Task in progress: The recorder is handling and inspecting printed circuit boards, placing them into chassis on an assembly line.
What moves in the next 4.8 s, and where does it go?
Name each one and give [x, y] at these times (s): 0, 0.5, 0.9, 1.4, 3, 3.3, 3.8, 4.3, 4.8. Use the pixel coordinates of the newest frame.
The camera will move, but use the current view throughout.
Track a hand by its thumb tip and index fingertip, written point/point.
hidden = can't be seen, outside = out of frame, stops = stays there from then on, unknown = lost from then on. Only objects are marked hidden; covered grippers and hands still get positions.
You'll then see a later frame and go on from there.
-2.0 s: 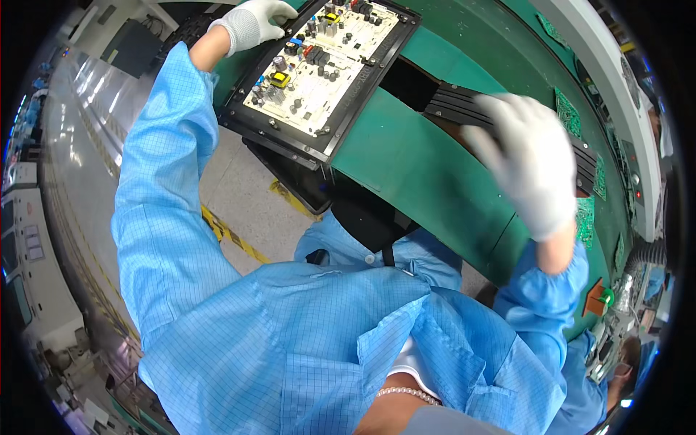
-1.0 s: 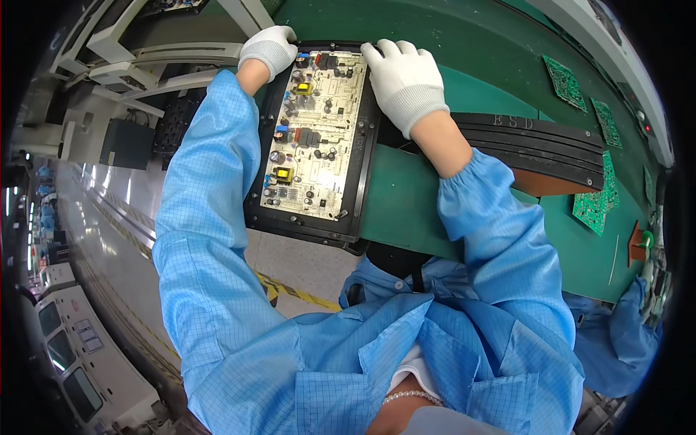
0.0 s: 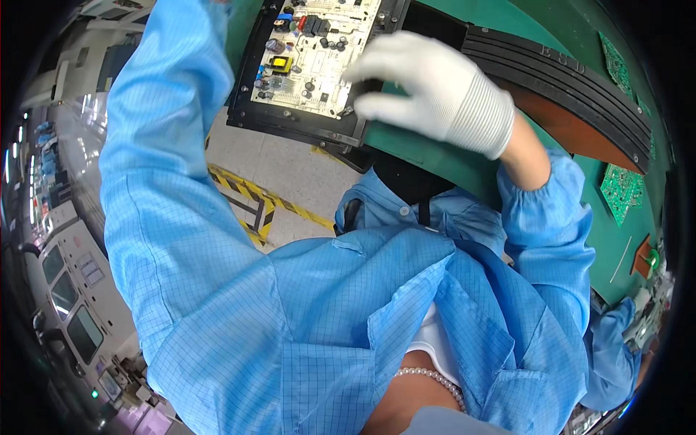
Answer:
green and cream circuit board (first half of panel): [332, 5] [332, 5] [332, 5] outside hidden [603, 74] [599, 63] [606, 80] hidden
green and cream circuit board (second half of panel): [308, 63] [308, 63] [308, 63] [313, 47] [578, 117] [594, 120] [593, 103] [603, 115] [589, 152]
left hand: outside [288, 20]/[288, 6] [316, 21]/[297, 5] outside outside [556, 64]/[549, 40] [555, 47]/[547, 29] [551, 75]/[553, 52] [439, 21]/outside
right hand: [366, 105]/[355, 75] [356, 139]/[347, 105] [374, 139]/[368, 102] [377, 124]/[368, 95] [386, 114]/[384, 81] [448, 183]/[433, 164] [449, 180]/[433, 166] [451, 180]/[434, 165] [601, 221]/[625, 198]

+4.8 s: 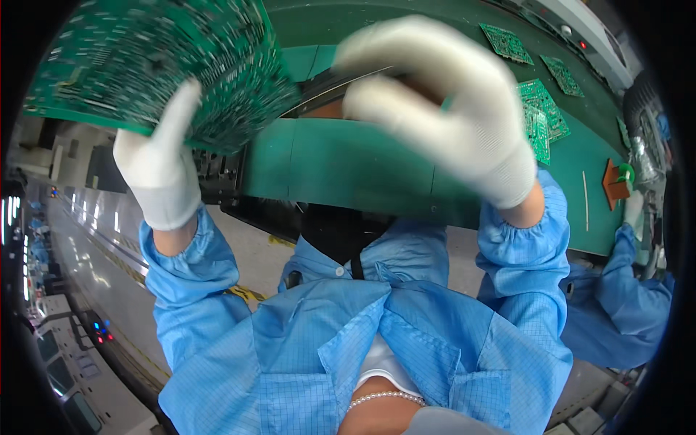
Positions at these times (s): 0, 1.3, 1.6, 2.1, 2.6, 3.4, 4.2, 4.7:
green and cream circuit board (first half of panel): [114, 60] [365, 15] [371, 17] [370, 21] [346, 113] outside [374, 10] [374, 10]
green and cream circuit board (second half of panel): [234, 92] [293, 55] [299, 59] [295, 60] [289, 144] [272, 36] [319, 42] [326, 32]
left hand: [194, 99]/[186, 74] [303, 150]/[302, 133] [302, 152]/[301, 135] [301, 152]/[300, 136] [253, 165]/[241, 139] [229, 37]/[234, 33] [274, 47]/[287, 40] [272, 41]/[283, 35]
right hand: [353, 116]/[343, 78] [337, 19]/outside [349, 16]/outside [348, 23]/outside [390, 121]/[382, 98] outside outside [349, 2]/[350, 6]

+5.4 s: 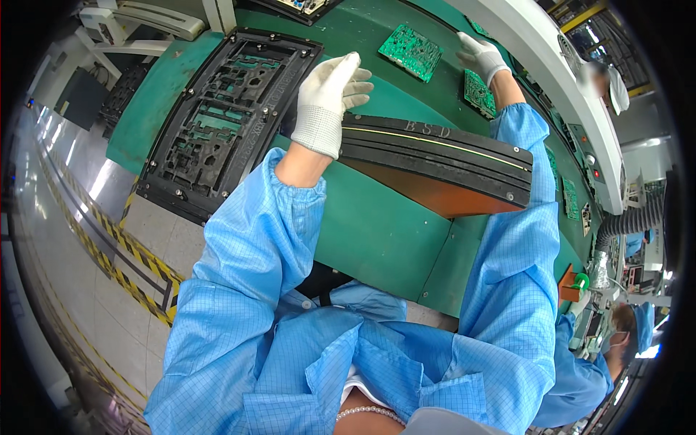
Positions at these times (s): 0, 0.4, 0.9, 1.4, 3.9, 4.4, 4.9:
black solder carrier pallet: [301, 8] [301, 8] [301, 8] [301, 8] [337, 18] [341, 23] outside
green and cream double circuit board panel: [302, 4] [302, 4] [302, 4] [302, 4] [336, 15] [342, 21] hidden
left hand: [350, 56]/[354, 60] [359, 61]/[361, 69] [367, 67]/[366, 76] [368, 72]/[368, 77] [297, 37]/[293, 13] outside/[305, 3] outside
right hand: [457, 35]/[455, 38] [443, 60]/[441, 59] [475, 151]/[459, 111] [450, 157]/[456, 127] [447, 145]/[466, 137] [444, 144]/[462, 140] [438, 136]/[457, 135]

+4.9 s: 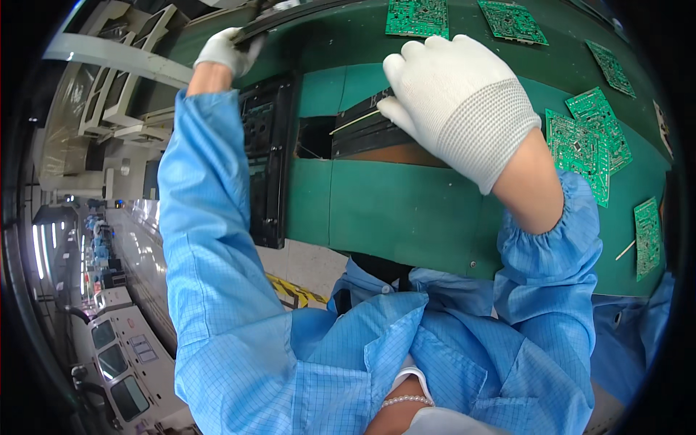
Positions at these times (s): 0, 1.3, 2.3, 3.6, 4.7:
black solder carrier pallet: [285, 15] [263, 157] stops
left hand: [247, 39]/[252, 40] [195, 167]/[196, 157] [259, 228]/[234, 212] [222, 192]/[213, 183] [239, 139]/[233, 134]
right hand: [394, 98]/[418, 84] [417, 85]/[420, 53] [428, 76]/[430, 46] [426, 78]/[430, 49] [423, 84]/[431, 56]

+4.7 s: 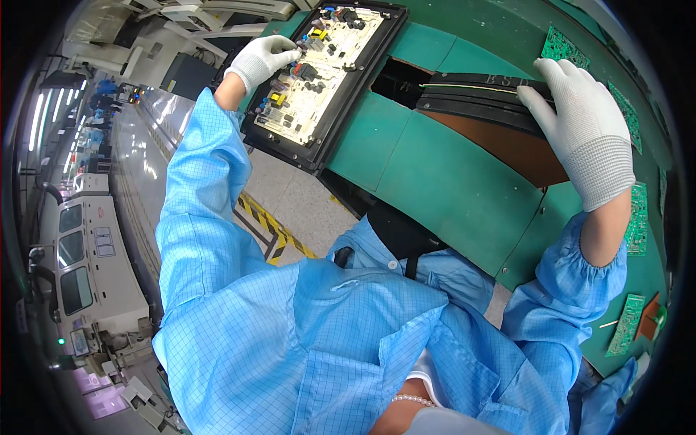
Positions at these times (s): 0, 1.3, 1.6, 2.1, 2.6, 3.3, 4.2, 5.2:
left hand: [297, 55]/[290, 49] [283, 58]/[286, 47] [280, 56]/[283, 42] [360, 95]/[341, 72] [327, 6]/[320, 6] [374, 15]/[369, 2] [383, 13]/[367, 3] [317, 9]/[297, 1]

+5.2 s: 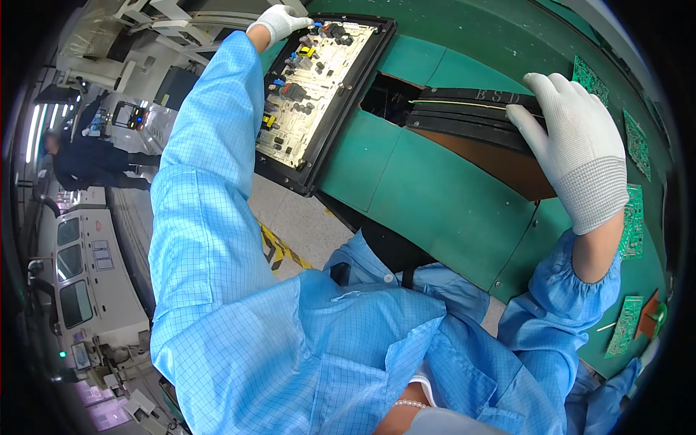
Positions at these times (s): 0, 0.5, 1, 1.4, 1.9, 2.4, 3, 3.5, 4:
left hand: [306, 22]/[286, 14] [306, 23]/[288, 13] [315, 18]/[301, 17] [311, 29]/[295, 25] [318, 55]/[299, 47] stops

